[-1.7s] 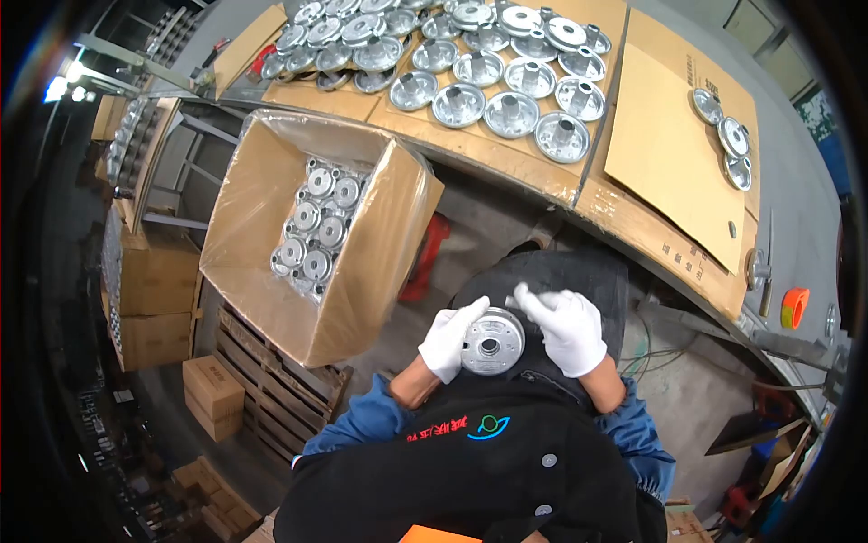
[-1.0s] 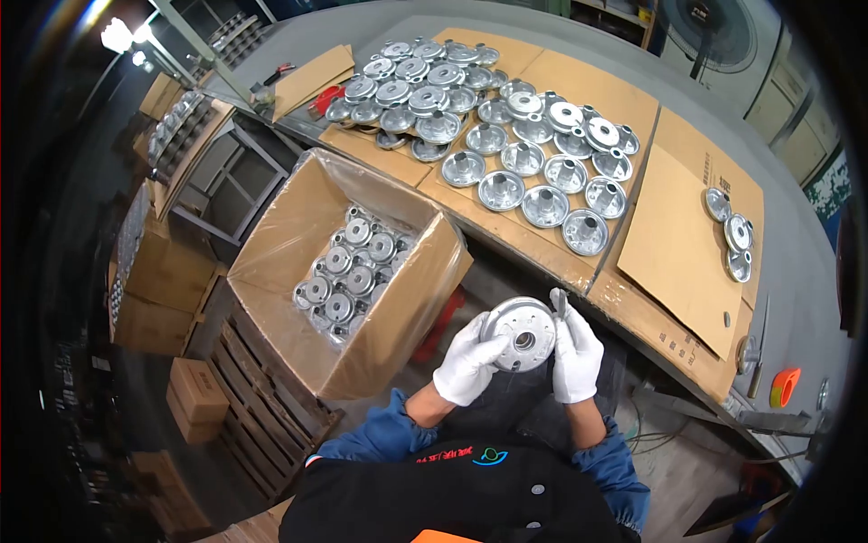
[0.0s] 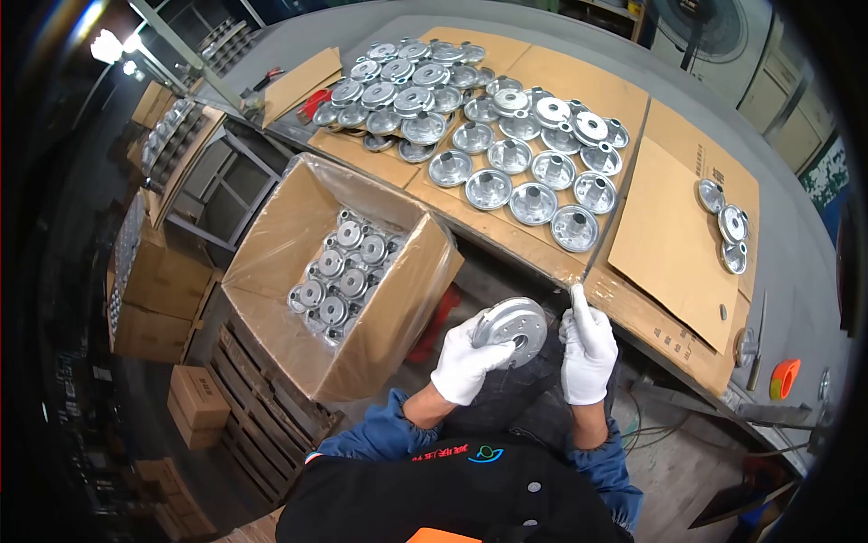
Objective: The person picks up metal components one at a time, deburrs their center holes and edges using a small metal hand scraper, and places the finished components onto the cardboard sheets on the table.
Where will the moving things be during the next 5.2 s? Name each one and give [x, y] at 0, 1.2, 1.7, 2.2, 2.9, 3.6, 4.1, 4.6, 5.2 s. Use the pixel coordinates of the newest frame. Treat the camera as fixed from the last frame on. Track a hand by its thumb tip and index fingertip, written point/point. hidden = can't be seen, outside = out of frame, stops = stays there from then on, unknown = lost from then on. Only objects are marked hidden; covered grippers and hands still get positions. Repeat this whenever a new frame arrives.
small metal hand scraper: [566, 326] [538, 339] [536, 342] [533, 339] [549, 314] hidden hidden hidden hidden
left hand: [511, 348]/[517, 312] [527, 348]/[527, 311] stops
right hand: [569, 321]/[574, 289] [548, 344]/[545, 307] [544, 345]/[541, 310] [541, 345]/[537, 308] [558, 336]/[557, 301] [547, 350]/[542, 315] stops

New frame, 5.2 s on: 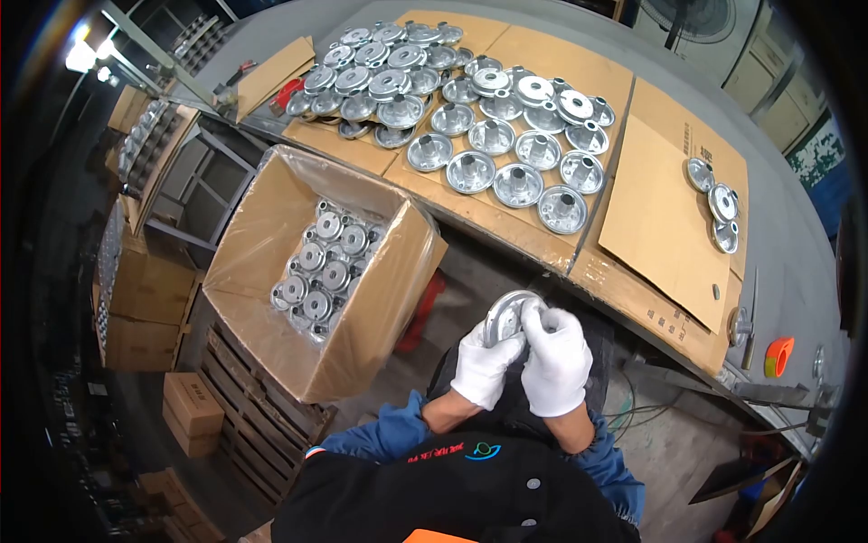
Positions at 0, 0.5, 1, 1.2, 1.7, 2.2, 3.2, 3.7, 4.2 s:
small metal hand scraper: hidden [555, 304] [546, 339] [547, 338] hidden hidden hidden [593, 343] [583, 366]
left hand: [521, 338]/[519, 304] [523, 339]/[525, 306] [532, 344]/[534, 306] [541, 351]/[536, 304] [542, 351]/[538, 306] [542, 352]/[542, 305] [540, 349]/[537, 309] [522, 330]/[527, 297] [520, 318]/[529, 300]
right hand: [538, 338]/[531, 303] [568, 324]/[564, 290] [560, 340]/[553, 303] [557, 336]/[553, 298] [552, 342]/[544, 307] [547, 349]/[538, 316] [548, 346]/[541, 311] [597, 321]/[604, 287] [591, 339]/[593, 313]

